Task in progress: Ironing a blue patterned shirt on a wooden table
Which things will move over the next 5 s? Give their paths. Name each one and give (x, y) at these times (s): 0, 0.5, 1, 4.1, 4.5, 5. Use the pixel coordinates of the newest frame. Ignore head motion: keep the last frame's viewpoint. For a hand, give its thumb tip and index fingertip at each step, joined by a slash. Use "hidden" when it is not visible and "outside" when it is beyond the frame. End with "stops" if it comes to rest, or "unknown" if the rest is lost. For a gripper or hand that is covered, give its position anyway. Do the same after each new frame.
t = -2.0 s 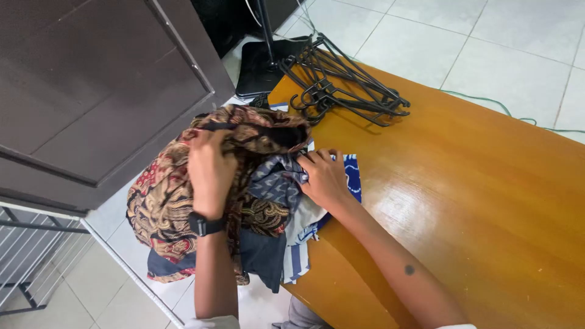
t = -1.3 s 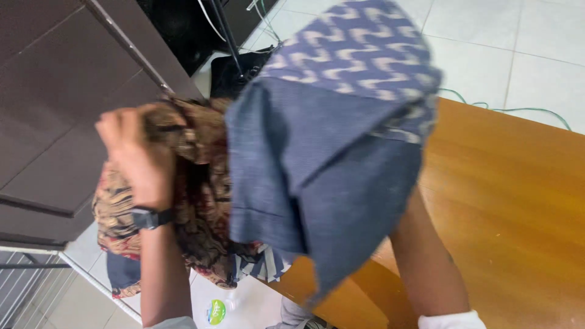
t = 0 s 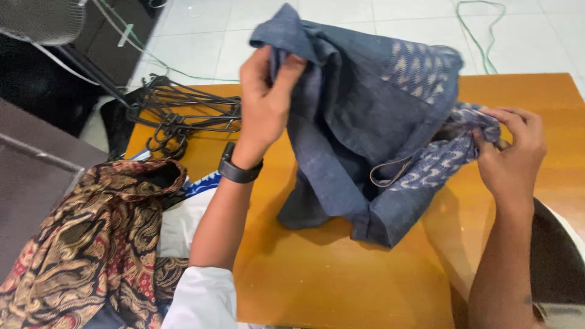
blue zigzag patterned shirt: (375, 133) (369, 130) (372, 161) (376, 131) (368, 163) (366, 176)
left hand: (295, 56)/(291, 73) (282, 39)/(284, 32) (414, 239)/(397, 211) (222, 164)/(233, 166) (229, 223)/(240, 223) (220, 256)/(238, 245)
right hand: (484, 133)/(485, 113) (527, 124)/(546, 109) (397, 204)/(405, 184) unknown

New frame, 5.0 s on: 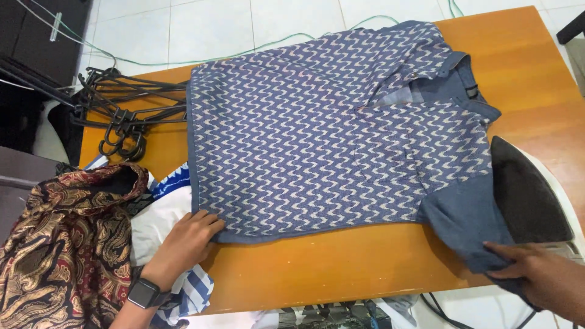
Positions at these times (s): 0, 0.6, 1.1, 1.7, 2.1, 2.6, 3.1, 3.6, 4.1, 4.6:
blue zigzag patterned shirt: (338, 142) (343, 154) (337, 141) stops
white iron with orange handle: (532, 201) (532, 201) (532, 201) (561, 186) (416, 173) (294, 178) (394, 157) (435, 196) (453, 147) (420, 158)
left hand: (206, 241)/(222, 227) (235, 263)/(216, 244) (293, 206)/(297, 187) (380, 190)/(391, 149) (291, 126)/(275, 111) (251, 144)/(234, 130) (252, 144)/(236, 125) (254, 148)/(246, 127) (399, 233)/(418, 215) (414, 247)/(435, 222)
right hand: (509, 280)/(484, 277) (532, 277)/(516, 280) (555, 174)/(562, 158) (580, 180)/outside (431, 170)/(428, 157) (294, 180)/(285, 172) (403, 159)/(381, 142) (457, 208)/(430, 194) (474, 146)/(461, 129) (439, 158)/(416, 142)

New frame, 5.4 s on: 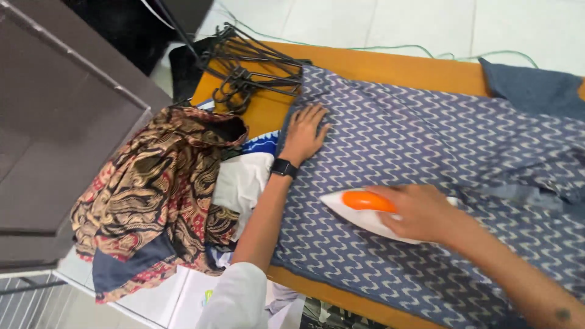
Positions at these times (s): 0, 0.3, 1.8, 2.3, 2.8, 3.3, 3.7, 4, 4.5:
white iron with orange handle: (379, 210) (362, 205) outside outside outside (503, 246) (375, 199) (395, 214) (579, 264)
left hand: (327, 125)/(326, 110) (328, 130)/(327, 112) (396, 323)/(420, 323) unknown
right hand: (382, 215)/(368, 189) (367, 209)/(349, 189) outside outside outside (520, 251)/(526, 225) (374, 199)/(367, 179) (394, 208)/(393, 192) outside

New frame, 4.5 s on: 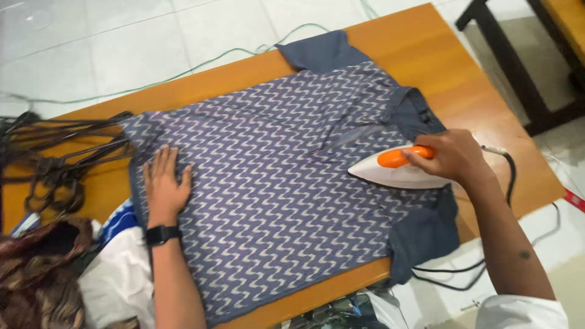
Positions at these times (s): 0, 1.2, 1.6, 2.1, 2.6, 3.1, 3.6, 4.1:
white iron with orange handle: (405, 164) (330, 217) (399, 192) (256, 235) (258, 220) (413, 161) (328, 191) (227, 214)
left hand: (188, 169)/(176, 150) (190, 168)/(180, 151) (191, 164)/(181, 147) (152, 162)/(166, 155) (174, 171)/(175, 164) (179, 165)/(181, 158) (179, 170)/(179, 160) (162, 167)/(163, 161)
right hand: (405, 154)/(426, 157) (323, 234)/(316, 215) (402, 200)/(393, 182) (237, 257)/(216, 247) (237, 235)/(229, 216) (411, 153)/(415, 144) (317, 195)/(316, 180) (192, 229)/(203, 212)

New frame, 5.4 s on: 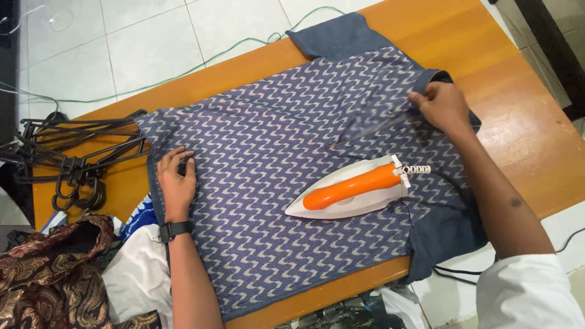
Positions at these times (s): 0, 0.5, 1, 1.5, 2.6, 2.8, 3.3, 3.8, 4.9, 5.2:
white iron with orange handle: (349, 190) (349, 190) (352, 190) (425, 155) (237, 209) (281, 206) (432, 152) (335, 195) (262, 233) (265, 240)
left hand: (189, 160)/(192, 153) (188, 161)/(190, 154) (194, 159)/(196, 154) (198, 161)/(193, 142) (156, 160)/(160, 149) (177, 161)/(179, 153) (186, 160)/(183, 146) (189, 166)/(190, 152) stops
right hand: (410, 93)/(427, 107) (400, 110)/(413, 93) (373, 183)/(351, 176) (455, 149)/(433, 132) (218, 224)/(204, 210) (265, 211)/(266, 200) (451, 131)/(465, 143) (331, 196)/(336, 184) (246, 253)/(231, 234) (249, 261)/(231, 241)

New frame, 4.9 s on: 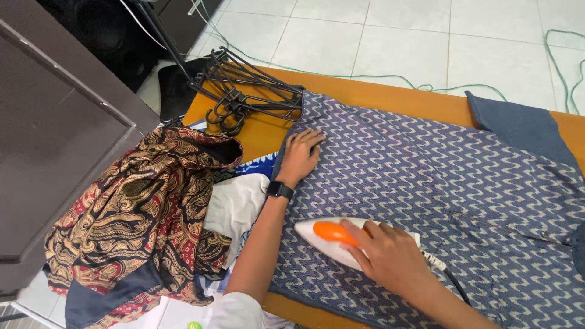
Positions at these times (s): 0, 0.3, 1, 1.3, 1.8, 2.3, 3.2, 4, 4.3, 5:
white iron with orange handle: (347, 240) (346, 248) (347, 249) (349, 254) (366, 228) (518, 272) (353, 226) (486, 263) (564, 291) (385, 233)
right hand: (346, 248)/(343, 224) (344, 256)/(338, 230) (348, 257)/(341, 231) (358, 265)/(355, 264) (365, 233)/(362, 212) (532, 262)/(542, 264) (350, 223)/(362, 212) (488, 253)/(515, 262) (578, 280)/outside (383, 236)/(387, 219)

